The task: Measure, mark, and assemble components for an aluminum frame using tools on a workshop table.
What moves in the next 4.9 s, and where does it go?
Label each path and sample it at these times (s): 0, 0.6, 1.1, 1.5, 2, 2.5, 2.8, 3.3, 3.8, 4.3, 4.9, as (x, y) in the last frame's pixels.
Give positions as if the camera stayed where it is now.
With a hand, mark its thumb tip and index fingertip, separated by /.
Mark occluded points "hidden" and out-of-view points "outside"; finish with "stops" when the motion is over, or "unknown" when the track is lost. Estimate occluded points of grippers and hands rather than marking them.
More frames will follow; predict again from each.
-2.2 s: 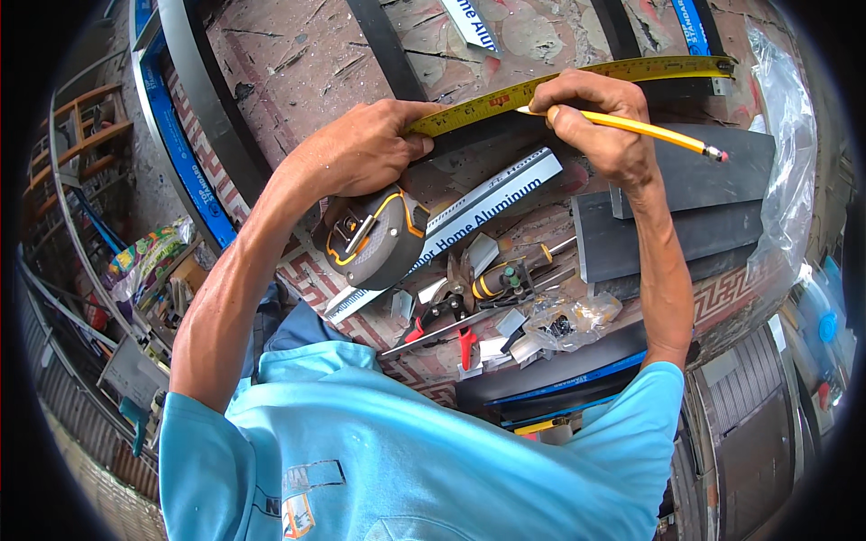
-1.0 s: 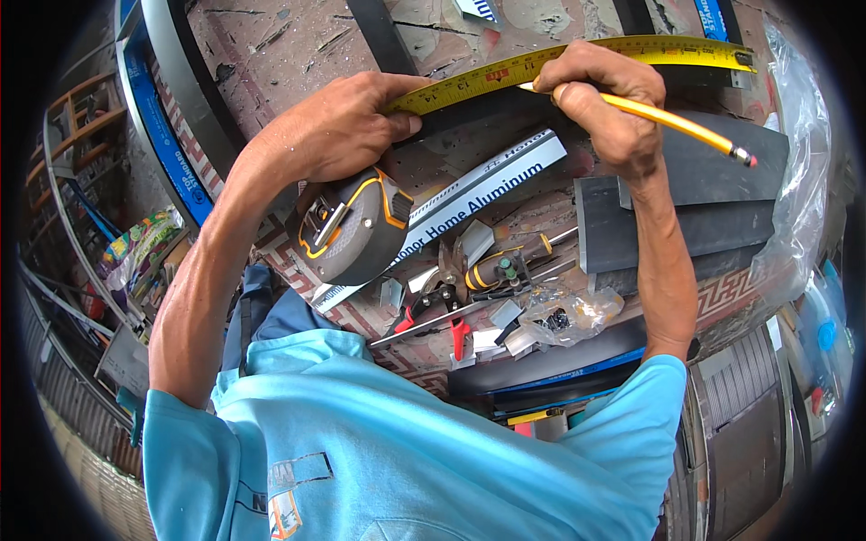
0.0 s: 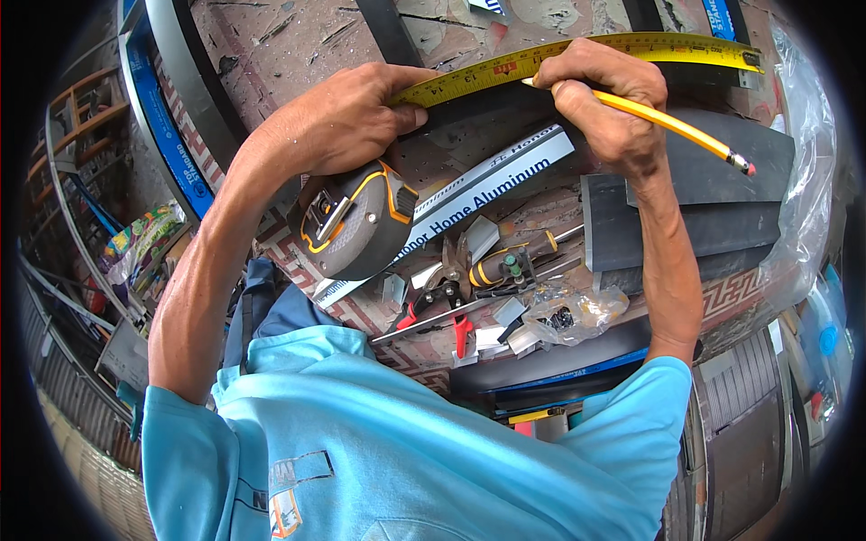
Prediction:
grey and yellow tape measure: (356, 222) (358, 224) (369, 203) (428, 209) (406, 339) (443, 354) (429, 360) stops
yellow pencil: (647, 114) (647, 114) (668, 64) (637, 308) (425, 397) (455, 398) (460, 396) (484, 387) (530, 328) (572, 264) (461, 313)
black aluminum bar with blue film: (192, 78) (192, 78) (192, 78) (192, 78) (192, 78) (192, 78) (206, 25) (623, 403) hidden (728, 223) (585, 346)
steel combination square: (487, 295) (487, 295) (487, 295) (487, 295) (487, 295) (487, 295) (487, 295) (487, 295) (487, 295) (487, 268) (486, 228)
left hand: (419, 116)/(425, 84) (421, 116)/(429, 84) (428, 111)/(436, 76) (521, 155)/(513, 112) (443, 327)/(447, 252) (267, 164)/(248, 128) (300, 95)/(240, 76) (324, 299)/(380, 219) (382, 151)/(398, 99) (398, 243)/(427, 214) (421, 224)/(487, 183)
right hand: (562, 87)/(550, 85) (560, 88)/(554, 87) (605, 47)/(578, 56) (672, 294)/(650, 219) (400, 366)/(433, 365) (467, 392)/(476, 381) (408, 339)/(419, 318) (361, 384)/(442, 294) unknown

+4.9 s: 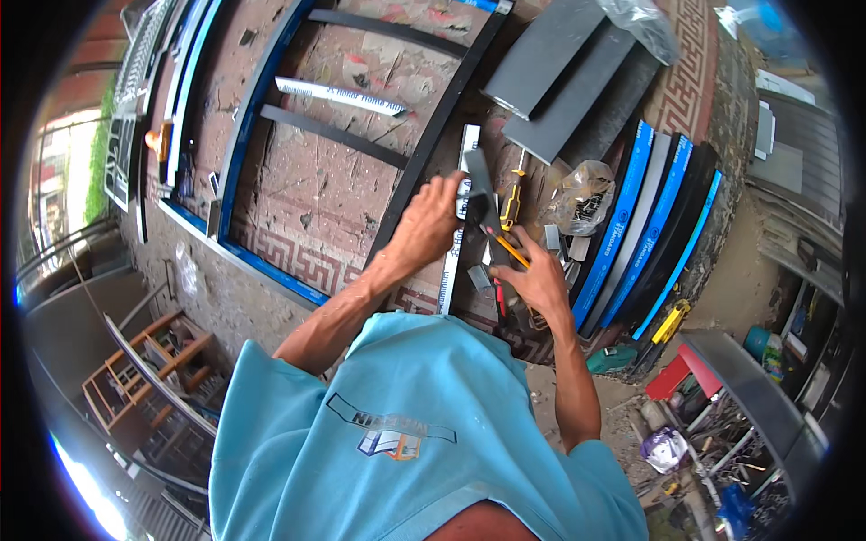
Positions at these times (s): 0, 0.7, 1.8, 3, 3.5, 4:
yellow pencil: (510, 249) (492, 180) (497, 134) (625, 257) (602, 271) (578, 245)
black aluminum bar with blue film: (616, 223) (616, 223) (616, 223) (616, 223) (610, 221) (618, 160)
steel combination square: (482, 196) (452, 158) (451, 159) (445, 161) (330, 191) (314, 205)
left hand: (454, 220)/(459, 175) (447, 187)/(427, 137) (444, 191)/(429, 138) (430, 190)/(410, 159) (298, 218)/(270, 206) (521, 309)/(511, 249)
right hand: (493, 270)/(517, 227) (511, 192)/(500, 157) (466, 126)/(467, 127) (611, 240)/(592, 239) (582, 276)/(601, 283) (536, 243)/(551, 241)

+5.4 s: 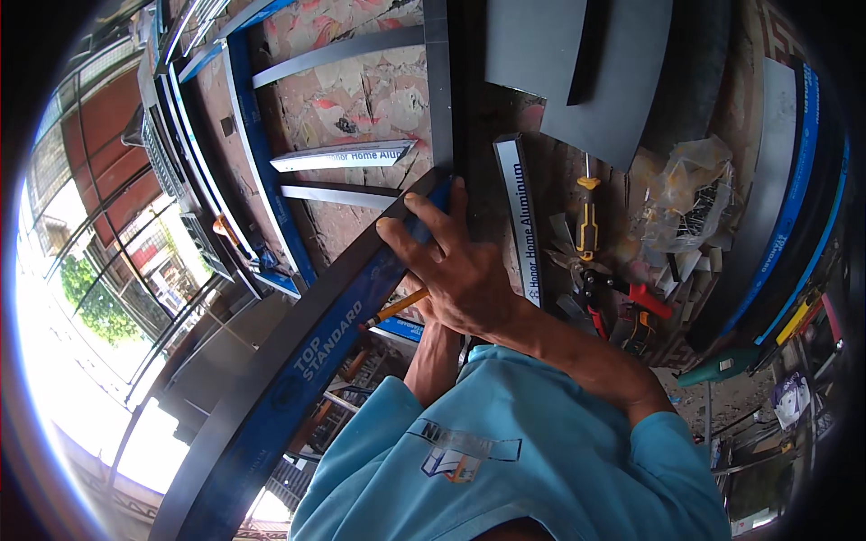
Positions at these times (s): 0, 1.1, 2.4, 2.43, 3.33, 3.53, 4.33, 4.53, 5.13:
yellow pencil: (405, 303) (448, 263) (463, 258) (464, 258) (471, 280) (471, 258) (443, 246) (453, 246) (628, 367)
black aluminum bar with blue film: (311, 345) (340, 349) (390, 347) (390, 347) (248, 226) (319, 113) (376, 27) (384, 23) outside
left hand: (428, 227)/(423, 219) (443, 240)/(437, 232) (474, 224)/(465, 215) (475, 223)/(466, 214) (460, 179)/(439, 179) (471, 170)/(443, 174) (463, 174)/(421, 162) (466, 172)/(424, 154) (535, 215)/(509, 207)
right hand: (407, 273)/(386, 226) (445, 251)/(436, 190) (458, 233)/(447, 179) (458, 233)/(447, 178) (477, 291)/(463, 278) (470, 264)/(458, 247) (443, 257)/(441, 240) (448, 255)/(447, 240) (639, 368)/(647, 325)

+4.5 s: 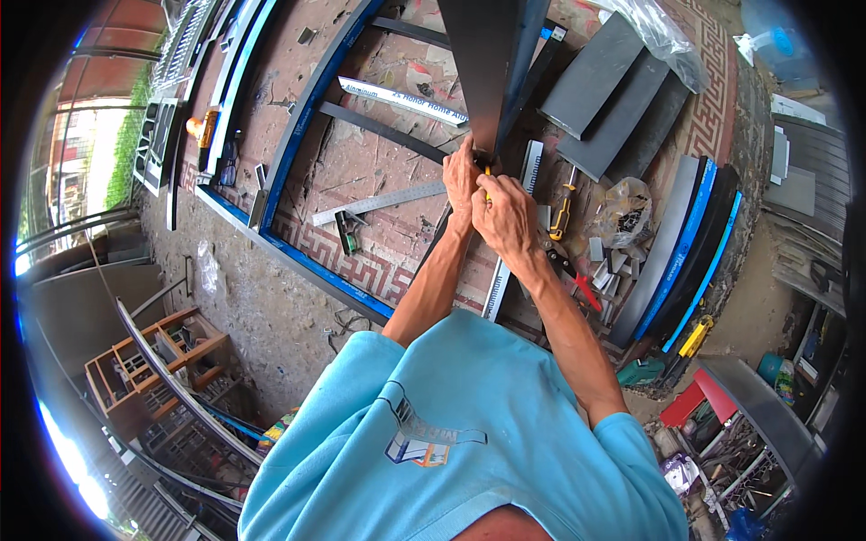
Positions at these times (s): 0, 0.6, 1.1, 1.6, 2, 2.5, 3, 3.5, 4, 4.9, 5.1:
yellow pencil: (487, 184) (608, 282) (616, 310) (621, 330) (539, 221) (549, 165) (547, 166) (546, 176) (529, 163) (583, 344) (568, 340)
black aluminum bar with blue film: (490, 54) (525, 43) (679, 244) (632, 254) stops
black and blue aluminum frame: (383, 134) (383, 134) (383, 134) (390, 136) (394, 137) (398, 142) (394, 141) (392, 137) (386, 137) (366, 144) (347, 158)
left hand: (484, 164)/(469, 136) (537, 193)/(523, 182) (575, 308)/(571, 292) (467, 192)/(445, 185) (494, 180)/(471, 177) (496, 186)/(474, 181) (497, 184)/(476, 176) (495, 191)/(463, 161) (491, 186)/(460, 160) (441, 206)/(434, 177) (412, 224)/(395, 201)
right hand: (482, 188)/(482, 181) (623, 257)/(621, 239) (618, 312)/(652, 307) (602, 319)/(639, 304) (549, 222)/(544, 208) (508, 177)/(502, 170) (505, 176)/(500, 169) (500, 184)/(493, 178) (489, 183)/(488, 180) (575, 340)/(587, 325) (564, 339)/(572, 321)

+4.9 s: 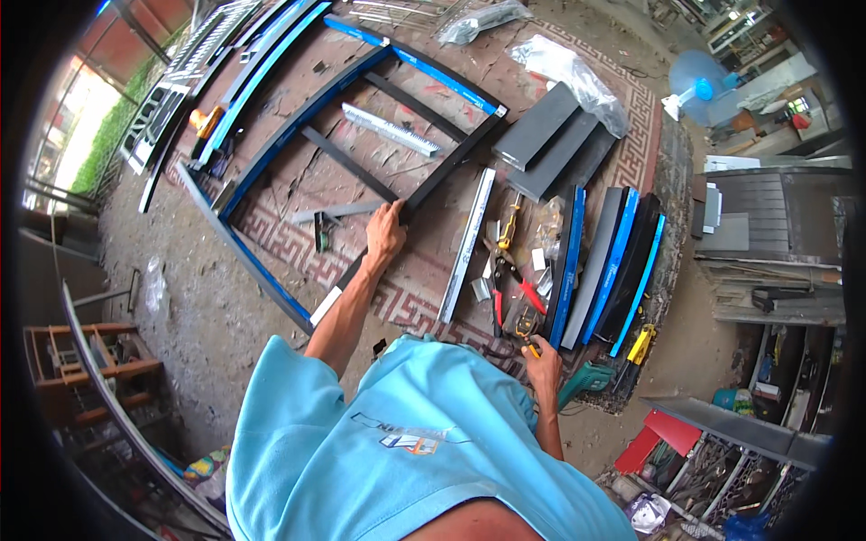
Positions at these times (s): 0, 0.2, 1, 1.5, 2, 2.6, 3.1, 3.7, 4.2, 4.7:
yellow pencil: (533, 348) (516, 343) (465, 328) (420, 282) (453, 276) (445, 265) (434, 215) stops
black and blue aluminum frame: (350, 166) (332, 175) (333, 178) (333, 178) (336, 182) (328, 176) stops
left hand: (405, 226)/(402, 200) (377, 240)/(367, 215) (371, 399)/(365, 402) (328, 252)/(321, 244) (343, 287)/(345, 265) (342, 294)/(339, 277) (470, 299)/(471, 289) (452, 286)/(459, 276) (465, 291)/(469, 283) (473, 279)/(472, 270)
right hand: (524, 350)/(534, 338) (514, 350)/(519, 334) (473, 338)/(469, 323) (419, 284)/(421, 276) (440, 277)/(453, 273) (440, 283)/(449, 261) (557, 287)/(566, 276) (563, 370)/(599, 386) (572, 370)/(606, 388) (576, 367)/(606, 386)

